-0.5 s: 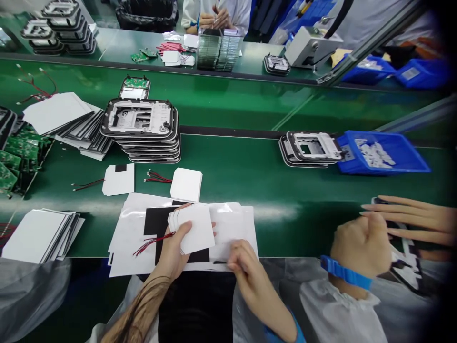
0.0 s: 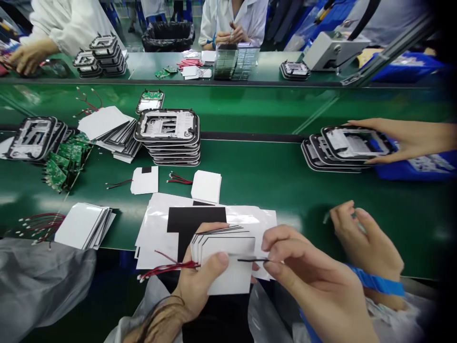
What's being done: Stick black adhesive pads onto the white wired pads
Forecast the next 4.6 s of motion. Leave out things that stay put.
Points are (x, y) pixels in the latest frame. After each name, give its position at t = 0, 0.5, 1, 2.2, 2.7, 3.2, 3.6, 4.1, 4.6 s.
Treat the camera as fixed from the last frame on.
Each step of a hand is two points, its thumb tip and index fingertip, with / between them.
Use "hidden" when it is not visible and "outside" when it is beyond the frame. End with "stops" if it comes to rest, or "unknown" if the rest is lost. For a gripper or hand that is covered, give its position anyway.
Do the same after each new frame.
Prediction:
bunch of white wired pads: (224, 261) (212, 261) (213, 267) (212, 262) (214, 262) (213, 262) (212, 258) (211, 256) (203, 240)
black adhesive pad: (251, 259) (230, 258) (229, 261) (227, 258) (228, 258) (227, 256) (224, 252) (222, 249) (217, 235)
left hand: (228, 252)/(225, 221) (213, 257)/(214, 229) (219, 261)/(219, 237) (223, 259)/(221, 237) (222, 261)/(223, 238) (222, 256)/(221, 236) (220, 251)/(215, 233) (219, 250)/(215, 231) (212, 240)/(208, 222)
right hand: (262, 256)/(273, 269) (242, 247)/(279, 223) (244, 254)/(250, 262) (242, 249)/(270, 239) (241, 250)/(266, 243) (239, 247)/(263, 244) (238, 249)/(257, 246) (237, 247)/(254, 243) (217, 230)/(224, 215)

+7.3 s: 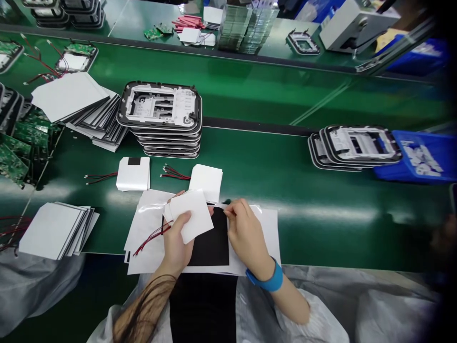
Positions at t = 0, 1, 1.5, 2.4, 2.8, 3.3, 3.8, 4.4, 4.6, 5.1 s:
bunch of white wired pads: (190, 215) (202, 269) (196, 284) (195, 283) (194, 282) (193, 280) (192, 276) (188, 262) (164, 250) (165, 245)
white wired pad: hidden hidden hidden hidden hidden hidden hidden hidden (187, 241) (128, 176)
black adhesive pad: (221, 208) (230, 263) (211, 290) (211, 282) (210, 280) (209, 272) (208, 265) (204, 250) (199, 218) (157, 184)
left hand: (192, 209)/(176, 188) (207, 276)/(203, 234) (195, 291)/(200, 251) (202, 288)/(203, 251) (205, 285)/(200, 253) (202, 279)/(197, 250) (201, 275)/(196, 248) (198, 260)/(192, 240) (181, 252)/(168, 218) (170, 243)/(168, 211)
right hand: (232, 211)/(226, 217) (237, 257)/(244, 264) (230, 279)/(283, 253) (229, 275)/(277, 252) (228, 271)/(277, 255) (225, 263)/(269, 253) (226, 262)/(259, 267) (200, 247)/(205, 228) (195, 224)/(199, 225) (118, 161)/(130, 166)

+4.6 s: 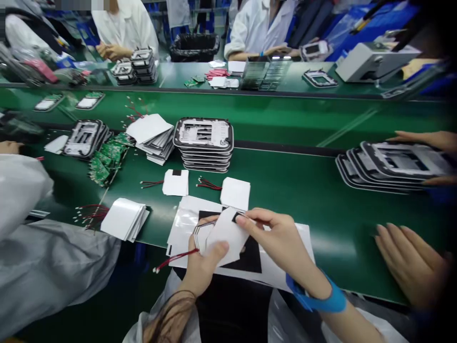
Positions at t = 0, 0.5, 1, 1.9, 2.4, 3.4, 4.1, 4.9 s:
bunch of white wired pads: (211, 238) (206, 240) (205, 238) (228, 223) (240, 233) (262, 266) (264, 263) (264, 261)
white wired pad: (227, 236) (174, 183) stops
black adhesive pad: (238, 217) (199, 190) (175, 173) stops
black adhesive pad: hidden hidden hidden (254, 227) (291, 228) (278, 258) (275, 256) (274, 254)
left hand: (226, 239)/(211, 215) (213, 236)/(206, 213) (208, 231)/(201, 212) (227, 212)/(217, 197) (243, 222)/(236, 205) (267, 259)/(266, 242) (272, 256)/(269, 240) (275, 256)/(273, 240)
right hand: (237, 218)/(237, 223) (170, 171)/(177, 175) (196, 181)/(201, 184) (264, 225)/(262, 233) (300, 231)/(299, 233) (289, 253)/(318, 231) (287, 247)/(314, 231) (284, 245)/(312, 230)

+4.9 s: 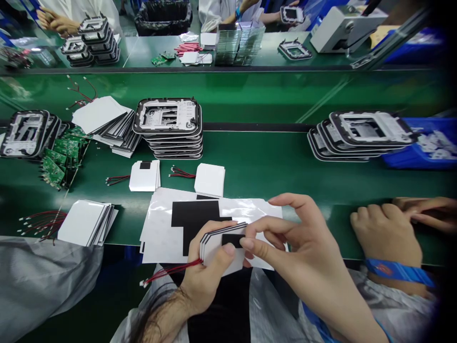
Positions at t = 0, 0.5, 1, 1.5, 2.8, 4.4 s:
bunch of white wired pads: (223, 250) (222, 248) (221, 246) (218, 242) (179, 233) (193, 217)
white wired pad: hidden hidden hidden hidden (175, 185) (143, 176)
black adhesive pad: (233, 240) (232, 238) (229, 236) (227, 231) (174, 167) (143, 164)
left hand: (233, 243)/(233, 226) (233, 238)/(234, 225) (229, 237)/(228, 223) (228, 232)/(228, 220) (183, 223)/(180, 206) (203, 221)/(195, 199)
right hand: (241, 230)/(270, 210) (242, 229)/(265, 209) (242, 228)/(272, 214) (236, 224)/(263, 213) (176, 161)/(190, 178) (228, 224)/(230, 227)

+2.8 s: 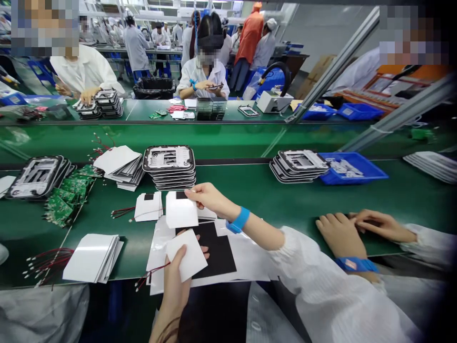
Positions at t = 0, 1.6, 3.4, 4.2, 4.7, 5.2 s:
bunch of white wired pads: (186, 254) (195, 239) (218, 248) (219, 253) (216, 256) (216, 256)
white wired pad: (181, 210) (150, 206) stops
black adhesive pad: (181, 195) (149, 196) stops
black adhesive pad: hidden hidden (252, 236) (225, 232) (220, 235) (220, 235)
left hand: (190, 242)/(184, 230) (205, 241)/(195, 224) (217, 240)/(207, 226) (219, 243)/(224, 232) (217, 243)/(218, 234) (218, 243)/(220, 234)
right hand: (182, 190)/(193, 203) (226, 243)/(228, 245) (246, 241)/(251, 208) (231, 227)/(251, 214) (227, 231)/(247, 215) (226, 234)/(246, 217)

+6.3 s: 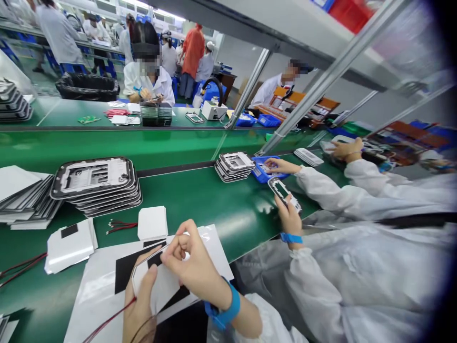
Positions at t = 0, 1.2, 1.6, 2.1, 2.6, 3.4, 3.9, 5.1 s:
bunch of white wired pads: hidden (109, 298) (72, 325) (64, 340) (100, 306) (141, 268) (147, 282) (133, 302)
white wired pad: hidden (130, 281) (61, 246) (56, 251) (71, 242) stops
black adhesive pad: (155, 260) (129, 252) (110, 244) (88, 234) (71, 227) stops
black adhesive pad: hidden hidden hidden hidden hidden (176, 267) (176, 269) (138, 286)
right hand: (163, 257)/(176, 239) (118, 257)/(114, 265) (53, 227)/(58, 234) (50, 275)/(51, 241) (108, 239)/(105, 233) (184, 263)/(180, 272) (178, 263)/(182, 261) (143, 275)/(170, 255)

